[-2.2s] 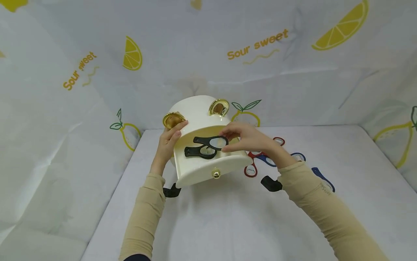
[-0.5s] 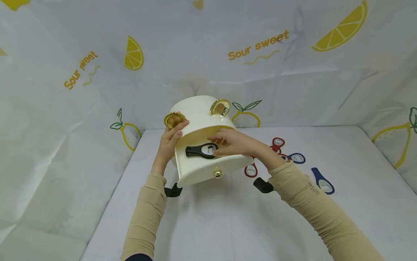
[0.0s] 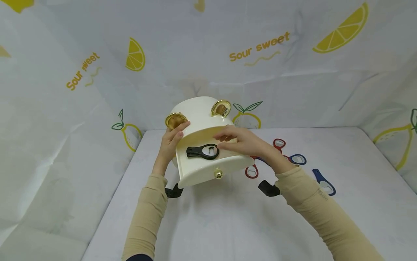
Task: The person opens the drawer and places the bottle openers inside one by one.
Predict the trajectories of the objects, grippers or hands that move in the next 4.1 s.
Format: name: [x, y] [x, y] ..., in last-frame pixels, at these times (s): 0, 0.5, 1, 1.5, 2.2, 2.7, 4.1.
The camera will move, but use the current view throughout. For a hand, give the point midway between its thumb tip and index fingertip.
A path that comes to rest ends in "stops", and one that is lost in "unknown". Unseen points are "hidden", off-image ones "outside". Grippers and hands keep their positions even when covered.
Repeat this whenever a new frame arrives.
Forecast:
black bottle opener: [203, 151] [203, 151] [203, 151] [203, 151] [202, 147] [198, 138] hidden
cream top drawer with gold knob: [214, 164] [214, 164] [214, 164] [214, 164] [211, 160] [208, 151] [206, 141]
right hand: [221, 143] [233, 149] [231, 173] [225, 179] [222, 173] [216, 160] [211, 144]

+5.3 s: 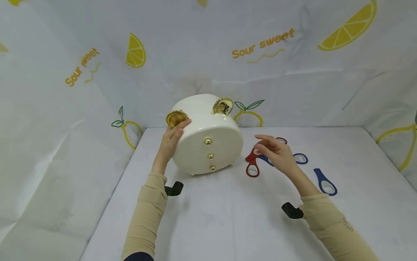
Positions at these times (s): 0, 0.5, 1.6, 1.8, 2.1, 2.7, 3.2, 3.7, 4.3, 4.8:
right hand: [262, 143] [304, 153] [326, 176] [325, 177] [324, 177] [300, 167] [275, 160] [240, 154] [217, 157] [214, 158]

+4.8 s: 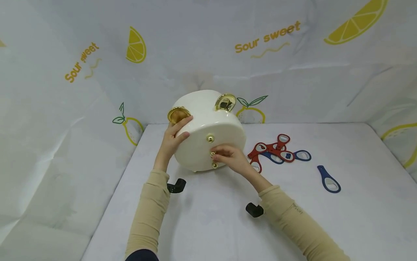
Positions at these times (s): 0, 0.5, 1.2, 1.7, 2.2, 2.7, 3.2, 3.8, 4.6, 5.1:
cream middle drawer with gold knob: [212, 153] [213, 156] [216, 163] [217, 167] stops
right hand: [217, 155] [218, 160] [225, 175] [226, 180] [227, 180] [244, 171] [294, 157] [327, 168] [336, 185] [334, 182]

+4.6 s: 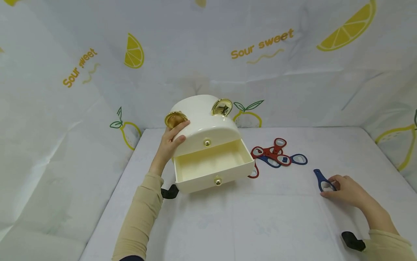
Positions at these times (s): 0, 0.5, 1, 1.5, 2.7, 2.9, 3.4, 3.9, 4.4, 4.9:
blue bottle opener: [324, 182] [321, 180] [310, 157] [272, 142] [211, 160] [208, 163] [209, 165] [210, 169] stops
right hand: [332, 188] [330, 185] [319, 165] [283, 149] [221, 162] [219, 166] [219, 167] [220, 171] [218, 171] [220, 168]

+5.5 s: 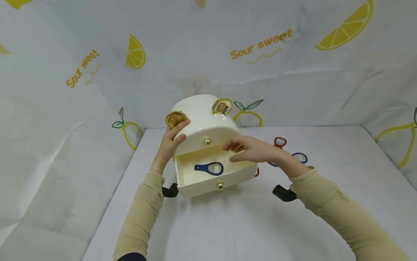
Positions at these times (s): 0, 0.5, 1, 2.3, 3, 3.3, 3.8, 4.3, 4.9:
blue bottle opener: [298, 157] [298, 157] [298, 157] [298, 162] [307, 160] [307, 155] [293, 146] [275, 140] [237, 148]
right hand: [232, 155] [269, 140] [301, 141] [308, 164] [318, 163] [319, 160] [306, 151] [287, 145] [250, 152]

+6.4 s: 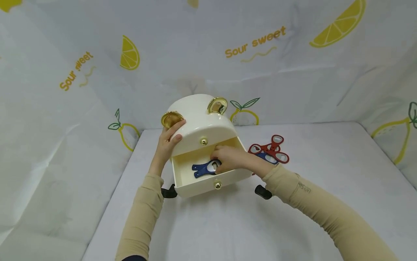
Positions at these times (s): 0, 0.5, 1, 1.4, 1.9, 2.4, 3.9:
right hand: [220, 168] [217, 165] [230, 152] [264, 141] [283, 147] [287, 156] [290, 151]

